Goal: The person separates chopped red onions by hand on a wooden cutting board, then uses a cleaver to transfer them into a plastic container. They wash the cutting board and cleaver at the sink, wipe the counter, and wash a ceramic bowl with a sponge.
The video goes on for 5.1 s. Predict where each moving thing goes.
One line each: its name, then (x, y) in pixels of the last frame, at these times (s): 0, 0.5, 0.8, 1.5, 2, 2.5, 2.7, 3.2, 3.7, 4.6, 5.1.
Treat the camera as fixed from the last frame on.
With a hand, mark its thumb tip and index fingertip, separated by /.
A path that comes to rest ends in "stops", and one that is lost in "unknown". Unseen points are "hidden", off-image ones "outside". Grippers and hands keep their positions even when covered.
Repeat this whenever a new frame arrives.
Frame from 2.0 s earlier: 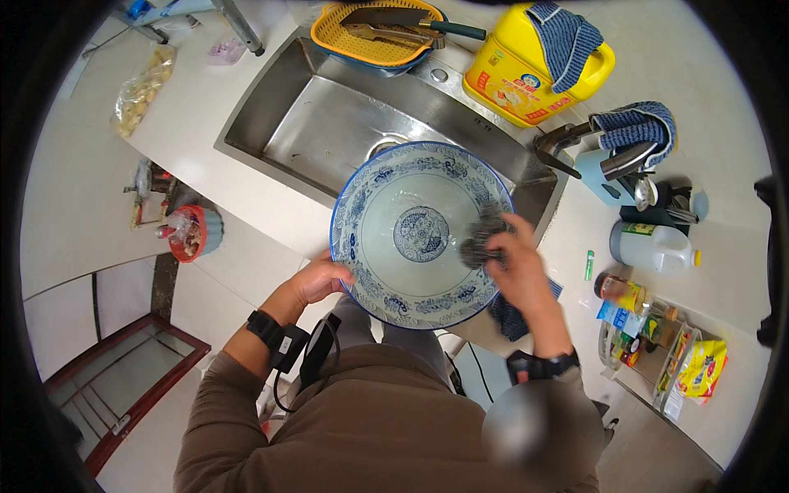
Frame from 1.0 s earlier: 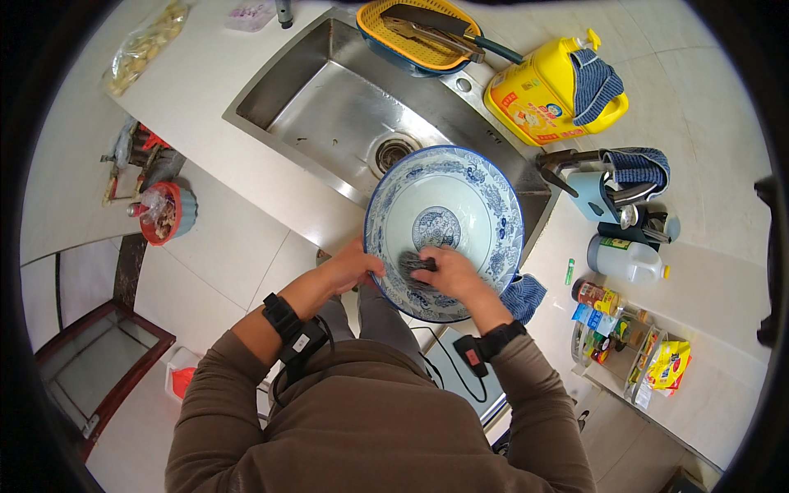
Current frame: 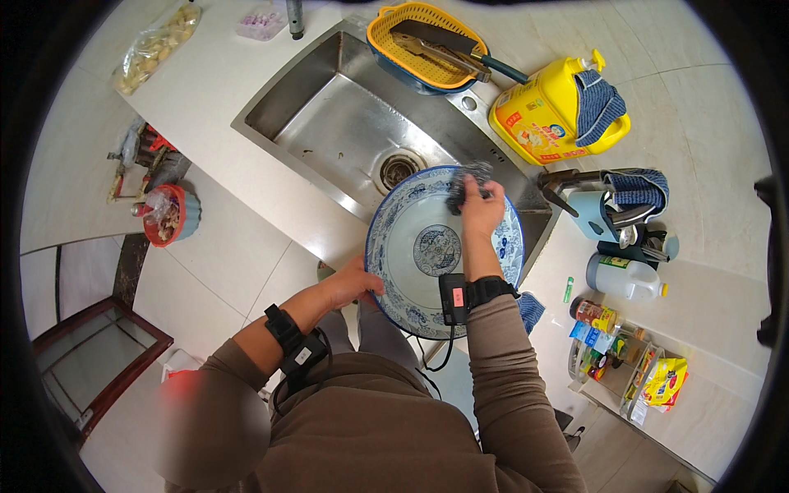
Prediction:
steel wool scrubber: (466, 189) (395, 259) (413, 209) (486, 207) (423, 292) (488, 201) (443, 181) (393, 286) (470, 313) (399, 302) (399, 323)
right hand: (464, 181)/(475, 191) (398, 262)/(402, 241) (422, 221)/(415, 215) (496, 219)/(496, 203) (434, 298)/(439, 279) (482, 209)/(498, 200) (438, 192)/(454, 178) (405, 298)/(396, 274) (479, 309)/(466, 309) (411, 305)/(397, 287) (405, 331)/(400, 316)

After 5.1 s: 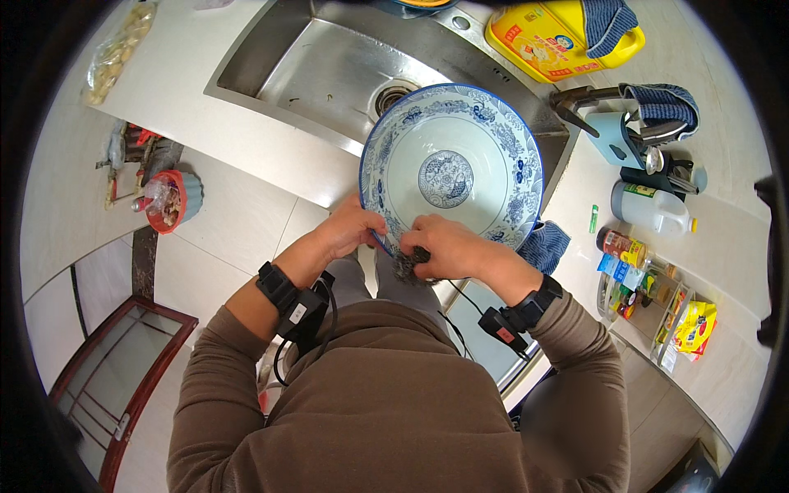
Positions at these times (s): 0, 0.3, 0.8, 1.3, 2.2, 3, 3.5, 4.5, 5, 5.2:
large blue and white ceramic bowl: (450, 181) (450, 181) (450, 181) (450, 181) (448, 182) (448, 158) (445, 175) (456, 157) (447, 150) (450, 152)
steel wool scrubber: (413, 264) (475, 269) (451, 150) (438, 240) hidden hidden (525, 135) stops
left hand: (382, 225)/(394, 200) (382, 225)/(394, 200) (382, 225)/(395, 198) (380, 227)/(394, 201) (371, 219)/(388, 192) (359, 170)/(380, 147) (372, 161)/(390, 158) (387, 178)/(395, 159) (375, 194)/(381, 169) (378, 193)/(384, 169)
right hand: (420, 272)/(412, 256) (484, 266)/(473, 260) (456, 156)/(457, 140) (444, 238)/(433, 223) (521, 216)/(519, 183) (517, 204)/(516, 177) (505, 216)/(514, 190) (517, 184)/(527, 158) (569, 146)/(575, 137) (572, 142)/(575, 138)

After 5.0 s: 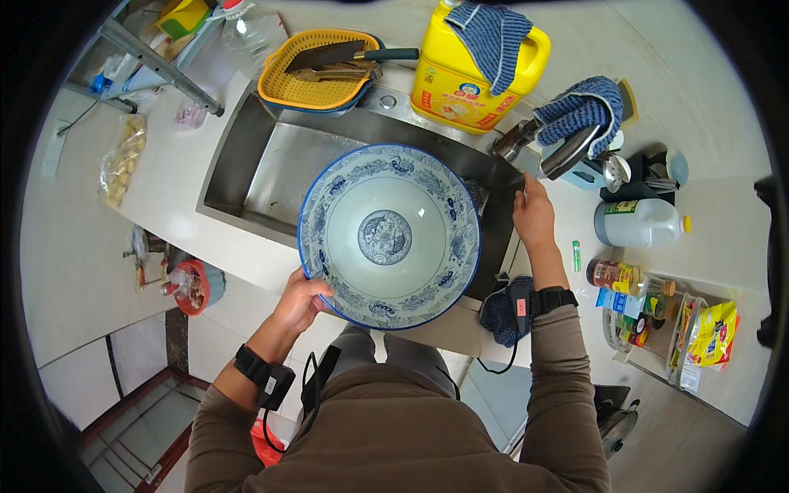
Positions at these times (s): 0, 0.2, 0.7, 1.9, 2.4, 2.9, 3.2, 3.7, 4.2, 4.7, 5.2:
large blue and white ceramic bowl: (388, 235) (391, 238) (404, 247) (386, 260) (387, 259) (385, 259) (384, 259) (384, 260) (382, 264) (375, 267) (366, 267)
metal faucet lever: (519, 180) (525, 179) (525, 175) (522, 164) stops
left hand: (328, 288)/(335, 264) (330, 288)/(337, 264) (339, 303)/(349, 275) (327, 313)/(337, 285) (330, 308)/(338, 283) (330, 304)/(340, 277) (331, 302)/(342, 277) (326, 297)/(336, 271) (341, 314)/(343, 298) (338, 323)/(339, 300) (324, 318)/(329, 302)
right hand: (522, 191)/(528, 179) (525, 186)/(528, 180) (529, 184)/(530, 177) (411, 270)/(422, 234) (346, 305)/(353, 272) (462, 305)/(445, 270) (392, 335)/(379, 303) (452, 305)/(437, 285) (407, 334)/(394, 313) (435, 312)/(414, 294) (415, 325)/(404, 305)

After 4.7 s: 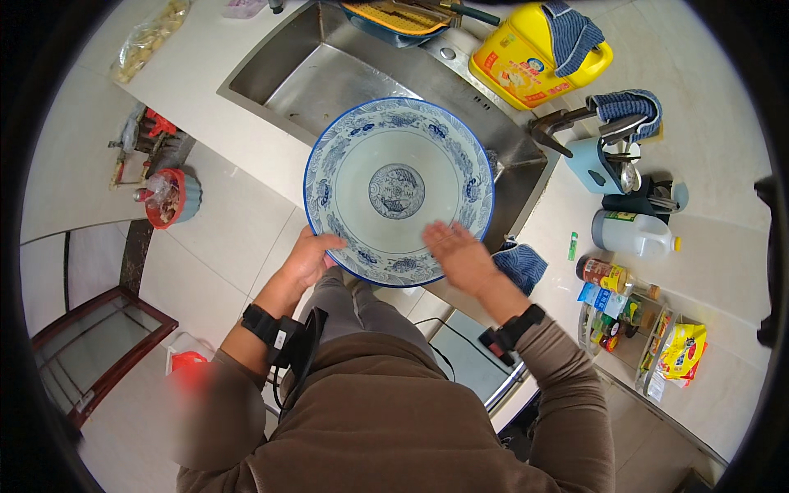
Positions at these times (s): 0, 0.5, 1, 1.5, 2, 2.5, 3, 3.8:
large blue and white ceramic bowl: (398, 192) (389, 190) (375, 185) stops
left hand: (342, 241)/(347, 219) (333, 229)/(338, 216) (328, 245)/(329, 223) (325, 241)/(328, 220) stops
right hand: (441, 257)/(425, 232) (419, 265)/(412, 241) (406, 272)/(392, 242) (423, 179)/(417, 139) (367, 252)/(357, 218) (393, 244)/(403, 207) (436, 189)/(436, 150) (427, 178)/(428, 135)

